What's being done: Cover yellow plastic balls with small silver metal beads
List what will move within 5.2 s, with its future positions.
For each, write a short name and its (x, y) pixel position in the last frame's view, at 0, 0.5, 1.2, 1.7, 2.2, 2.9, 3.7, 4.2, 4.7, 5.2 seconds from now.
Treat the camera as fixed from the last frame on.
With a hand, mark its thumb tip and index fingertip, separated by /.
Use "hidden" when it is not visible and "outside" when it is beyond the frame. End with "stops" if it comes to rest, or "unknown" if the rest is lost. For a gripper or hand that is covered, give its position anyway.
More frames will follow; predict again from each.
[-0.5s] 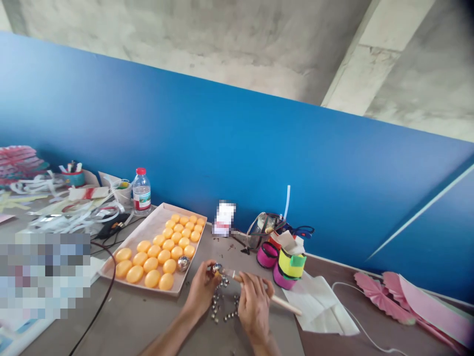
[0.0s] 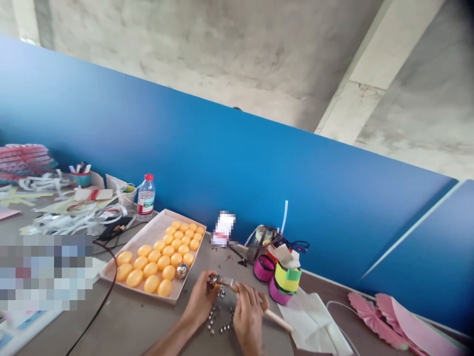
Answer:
wooden-handled hammer: (254, 305) (252, 300) (255, 295) (255, 296) (255, 298) (253, 306) (259, 303) (264, 313) stops

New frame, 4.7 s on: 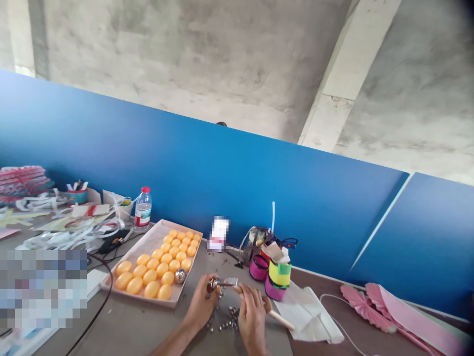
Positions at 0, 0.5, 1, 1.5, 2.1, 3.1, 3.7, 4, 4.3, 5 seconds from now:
yellow ball partly covered with silver beads: (213, 284) (213, 286) (216, 282) (216, 285) (215, 284) (217, 285) (219, 289) (218, 288) (216, 286) (222, 279)
wooden-handled hammer: (258, 303) (260, 304) (266, 304) (263, 304) (278, 310) (274, 320) stops
right hand: (244, 296)/(238, 286) (245, 297)/(238, 287) (252, 295)/(246, 285) (249, 294)/(242, 286) (255, 292)/(247, 285) (237, 307)/(229, 303) (233, 309)/(225, 313) (234, 305)/(229, 309) (232, 311)/(225, 315) (237, 294)/(232, 296)

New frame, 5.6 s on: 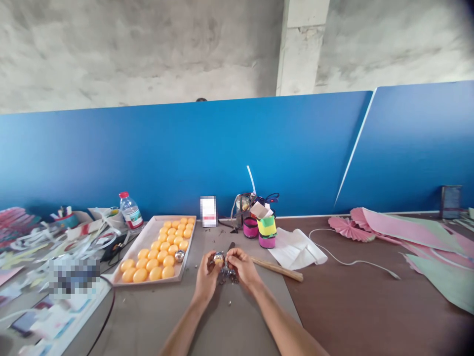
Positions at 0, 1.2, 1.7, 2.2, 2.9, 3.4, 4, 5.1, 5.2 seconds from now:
yellow ball partly covered with silver beads: (218, 259) (219, 262) (219, 263) (221, 262) (223, 262) (229, 258) (225, 261) (220, 264) (218, 266)
left hand: (221, 260)/(217, 253) (221, 264)/(218, 255) (221, 265)/(219, 256) (223, 264)/(220, 255) (217, 264)/(217, 253) (197, 258)/(204, 255) (199, 250)/(201, 255) (222, 260)/(220, 259) (220, 260)/(221, 259)

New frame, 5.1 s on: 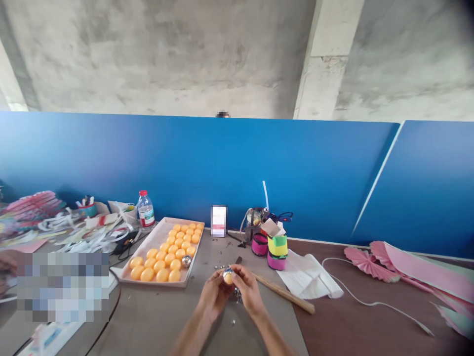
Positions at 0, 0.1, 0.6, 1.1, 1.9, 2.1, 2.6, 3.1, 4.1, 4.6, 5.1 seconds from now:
yellow ball partly covered with silver beads: (228, 277) (226, 279) (230, 279) (217, 269) (223, 271) (222, 274) (225, 273) (227, 273) (229, 275) (223, 270) (224, 272)
left hand: (229, 273)/(228, 271) (228, 272)/(228, 272) (229, 272)/(233, 274) (211, 264)/(223, 267) (219, 266)/(228, 268) (223, 270)/(223, 264) (223, 271)/(222, 263) (226, 273)/(226, 264) (229, 275)/(230, 267) (221, 267)/(225, 268) (222, 269)/(224, 270)
right hand: (232, 272)/(230, 269) (229, 276)/(227, 271) (233, 277)/(231, 272) (233, 280)/(230, 271) (236, 279)/(233, 280) (237, 273)/(238, 276) (234, 276)/(234, 277) (234, 275)/(233, 278) (235, 275)/(236, 280) (242, 279)/(239, 272) (244, 281)/(239, 284)

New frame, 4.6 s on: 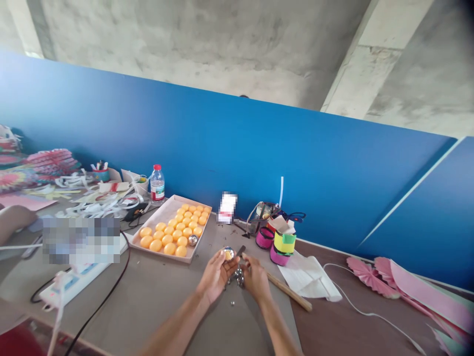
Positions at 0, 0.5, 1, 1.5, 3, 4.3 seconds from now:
right hand: (243, 265)/(241, 258) (245, 267)/(240, 269) (242, 263)/(238, 261) (243, 262)/(240, 262) (240, 273)/(236, 274) (237, 263)/(234, 264)

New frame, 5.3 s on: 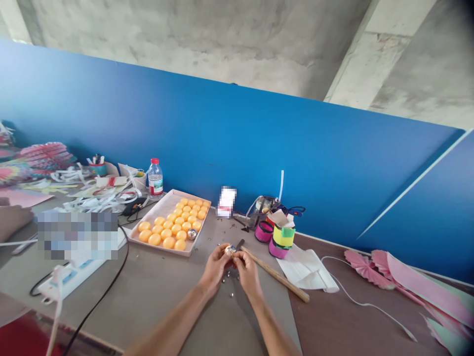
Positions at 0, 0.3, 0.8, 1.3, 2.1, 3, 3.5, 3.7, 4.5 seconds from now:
right hand: (236, 257)/(233, 258) (236, 257)/(235, 259) (238, 254)/(238, 257) (241, 266)/(238, 264) (242, 256)/(245, 258) (238, 254)/(238, 259) (238, 254)/(238, 259) (238, 255)/(239, 259) (242, 266)/(238, 263)

